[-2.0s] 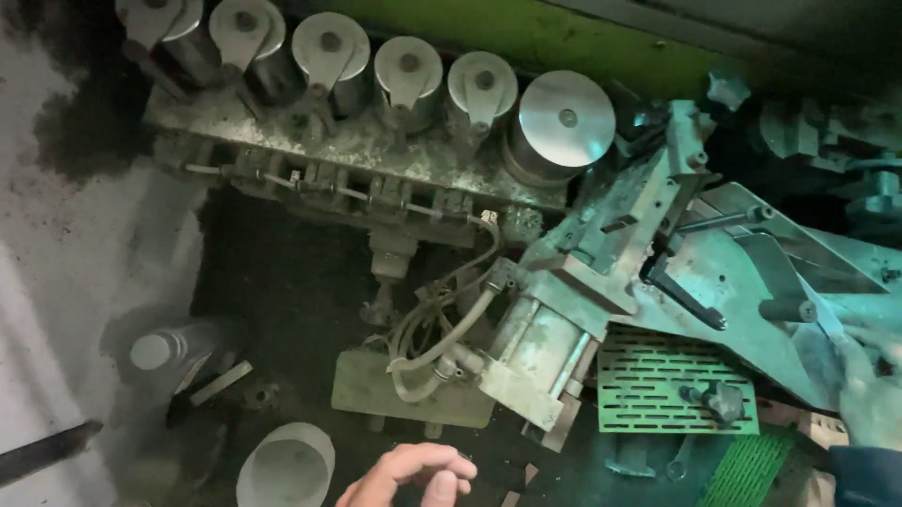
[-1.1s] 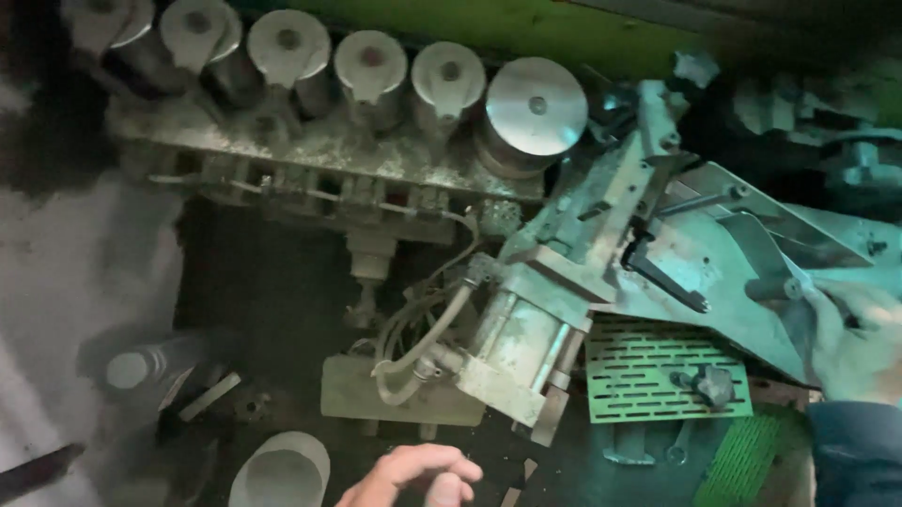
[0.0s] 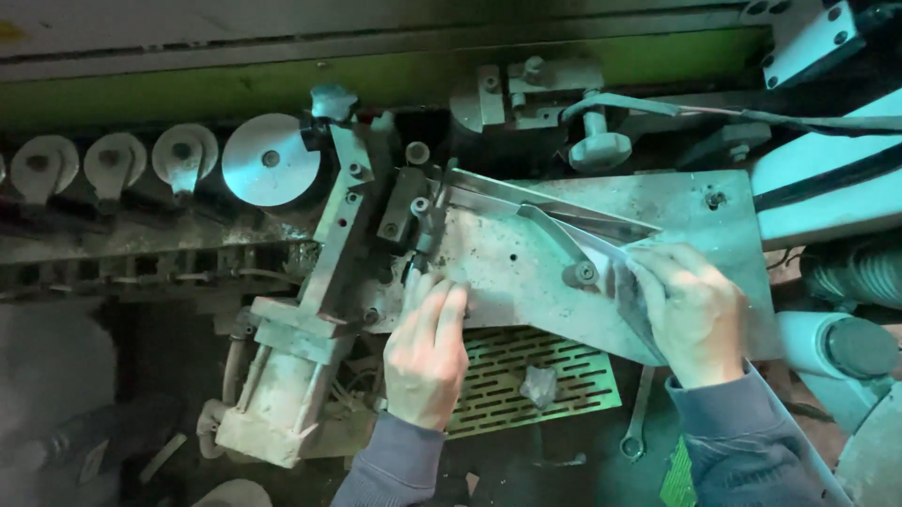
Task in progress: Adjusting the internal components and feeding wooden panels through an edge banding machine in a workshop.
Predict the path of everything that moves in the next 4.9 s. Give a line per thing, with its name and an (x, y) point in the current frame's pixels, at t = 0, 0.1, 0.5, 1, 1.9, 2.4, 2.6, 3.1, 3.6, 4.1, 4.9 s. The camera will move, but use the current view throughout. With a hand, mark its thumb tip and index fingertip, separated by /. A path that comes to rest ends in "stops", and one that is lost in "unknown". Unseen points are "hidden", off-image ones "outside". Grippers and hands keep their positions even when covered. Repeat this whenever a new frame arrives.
black clamp lever handle: (437, 290) (439, 291) (432, 292) (424, 291) (403, 281) (418, 289) (420, 290) (425, 290) (431, 288) stops
left hand: (447, 300)/(464, 290) (450, 302)/(465, 289) (457, 292)/(468, 288) (503, 287)/(477, 321) (429, 261)/(416, 312) (476, 284)/(463, 323) (481, 292)/(463, 323) (475, 289)/(464, 328) (466, 279)/(458, 325) (495, 294)/(475, 331) (495, 294)/(475, 329)

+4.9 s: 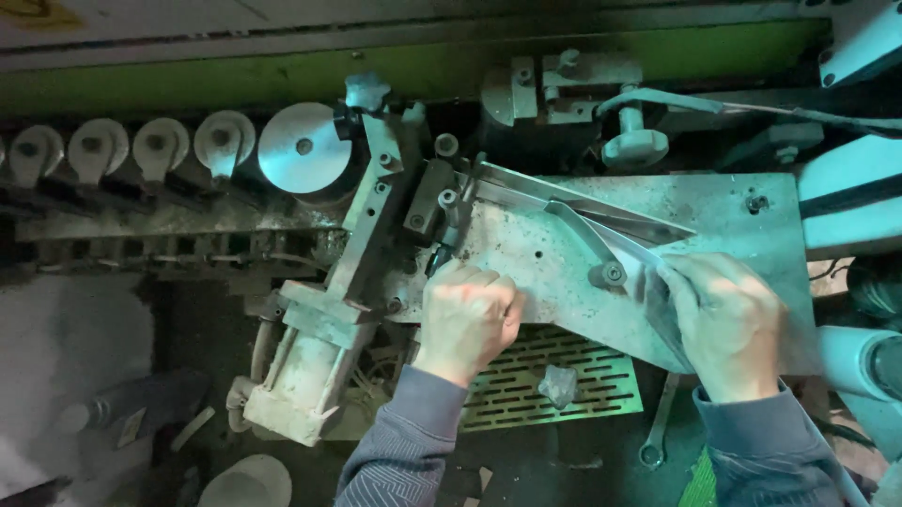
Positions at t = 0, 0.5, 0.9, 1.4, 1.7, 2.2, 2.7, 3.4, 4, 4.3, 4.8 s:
translucent edge banding strip: (651, 270) (660, 270) (648, 264) (658, 266) (659, 264) (653, 252) (664, 256) (634, 289) stops
black clamp lever handle: (459, 279) (461, 280) (463, 280) (469, 281) (465, 285) (474, 284) (460, 275) (462, 280) (475, 281) (475, 279) (444, 298)
star-shaped adjustment knob: (366, 92) (366, 92) (366, 92) (366, 92) (366, 92) (366, 92) (366, 92) (371, 81) (385, 82) (381, 84) (390, 88)
left hand: (518, 289)/(496, 322) (512, 285)/(498, 320) (514, 280)/(499, 316) (527, 285)/(514, 307) (519, 299)/(508, 301) (477, 296)/(482, 283) (485, 305)/(482, 292) (490, 340)/(484, 281) (500, 340)/(498, 277) (499, 339)/(495, 278) (385, 296)/(397, 305)
right hand: (667, 273)/(667, 261) (674, 274)/(675, 260) (655, 264)/(657, 253) (670, 265)/(675, 255) (676, 261)/(677, 251) (679, 257)/(678, 247) (684, 260)/(705, 242) (374, 108)/(375, 59) (379, 114)/(402, 89) (381, 116)/(396, 88) (368, 114)/(409, 88)

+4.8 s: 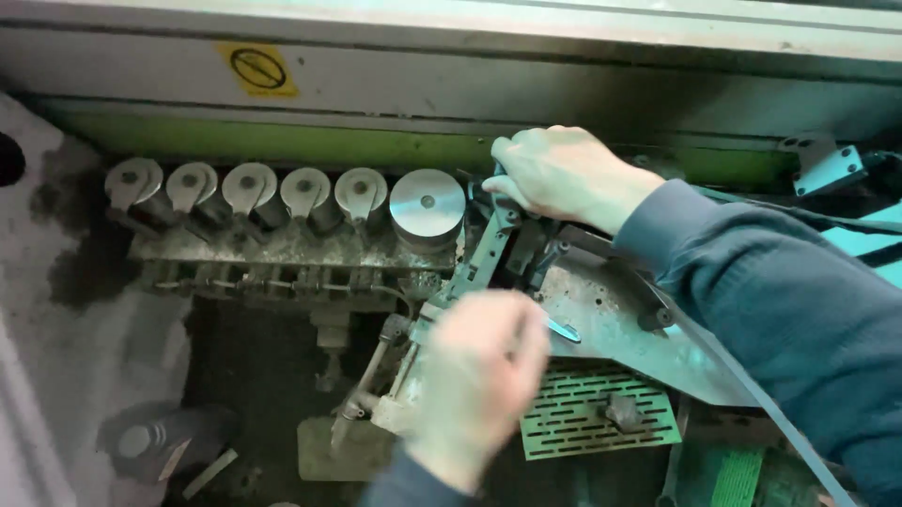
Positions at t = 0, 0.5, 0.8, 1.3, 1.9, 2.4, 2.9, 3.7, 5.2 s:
left hand: (537, 314)/(539, 324) (470, 215)/(470, 182) (465, 209)/(463, 179) (464, 206)/(458, 187) (470, 210)/(458, 186) (478, 188)/(454, 183) (477, 203)/(458, 180) (470, 206)/(458, 176) (478, 208)/(460, 185)
right hand: (485, 184)/(512, 169) (486, 184)/(505, 169) (489, 183)/(506, 170) (520, 160)/(534, 156) (512, 188)/(513, 166) (511, 190)/(516, 169) (498, 190)/(502, 158) (500, 192)/(509, 162) (502, 196)/(505, 173)

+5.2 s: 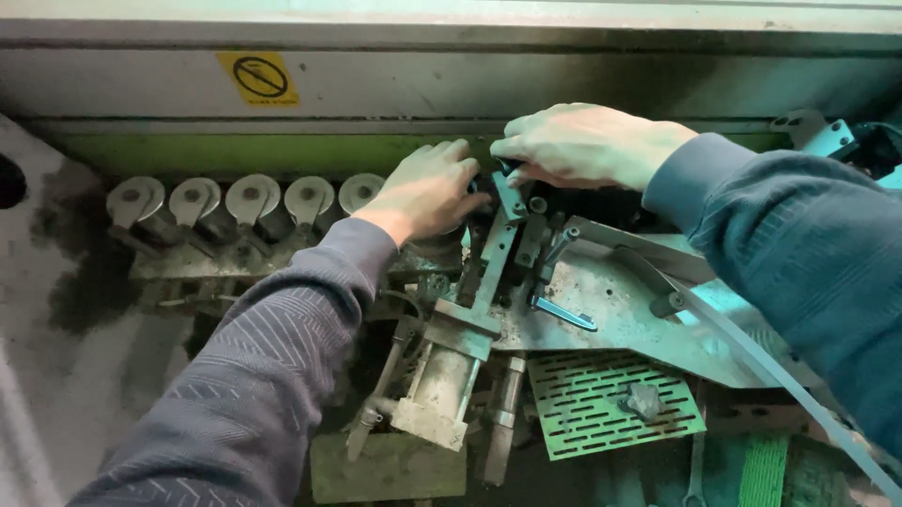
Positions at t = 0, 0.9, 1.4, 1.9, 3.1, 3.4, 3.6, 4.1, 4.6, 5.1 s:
right hand: (509, 184)/(510, 163) (509, 183)/(511, 167) (506, 181)/(509, 169) (507, 181)/(502, 167) (500, 163)/(507, 165) (500, 165)/(509, 166) (501, 167)/(508, 167) (494, 158)/(500, 144) (489, 172)/(493, 153) (489, 172)/(501, 153)

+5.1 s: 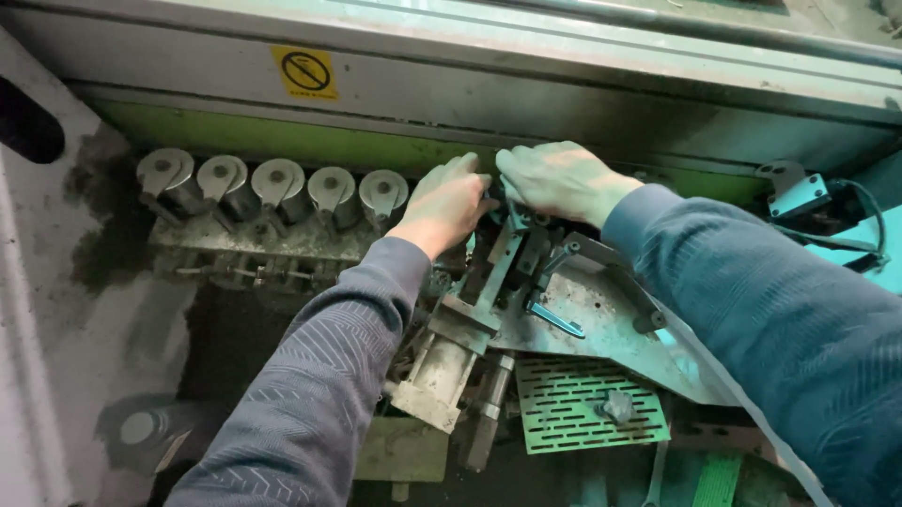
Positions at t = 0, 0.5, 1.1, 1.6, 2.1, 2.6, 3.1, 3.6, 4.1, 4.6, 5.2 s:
left hand: (494, 204)/(481, 196) (495, 206)/(479, 196) (492, 205)/(478, 195) (495, 195)/(485, 187) (491, 207)/(479, 187) (486, 212)/(489, 175) (496, 186)/(483, 188) (498, 200)/(488, 177) (498, 199)/(491, 176) (504, 192)/(488, 183) (501, 206)/(502, 181)

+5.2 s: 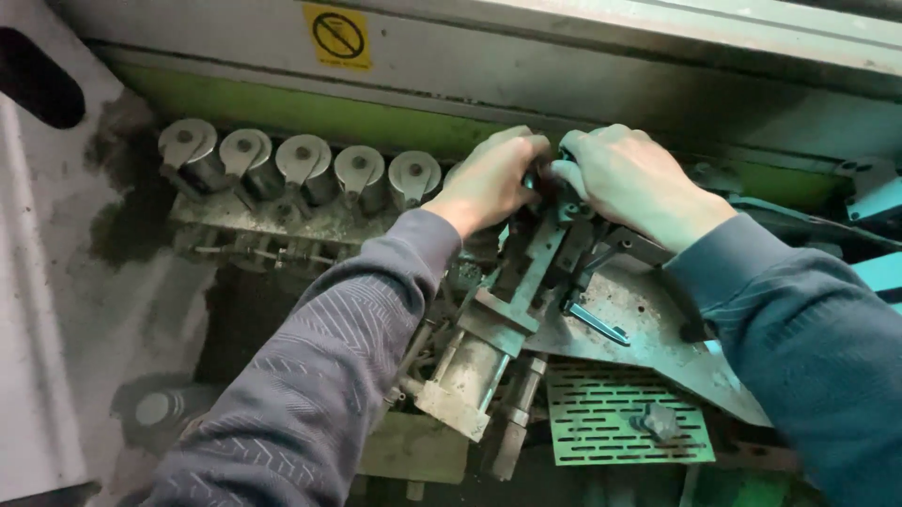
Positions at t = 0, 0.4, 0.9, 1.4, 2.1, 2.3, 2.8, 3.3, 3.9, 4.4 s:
left hand: (541, 198)/(544, 171) (539, 204)/(538, 153) (538, 194)/(542, 146) (540, 187)/(542, 145) (534, 164)/(520, 155) (526, 189)/(529, 165) (533, 167)/(526, 154) (536, 170)/(533, 151) (526, 189)/(525, 139) (530, 180)/(530, 167)

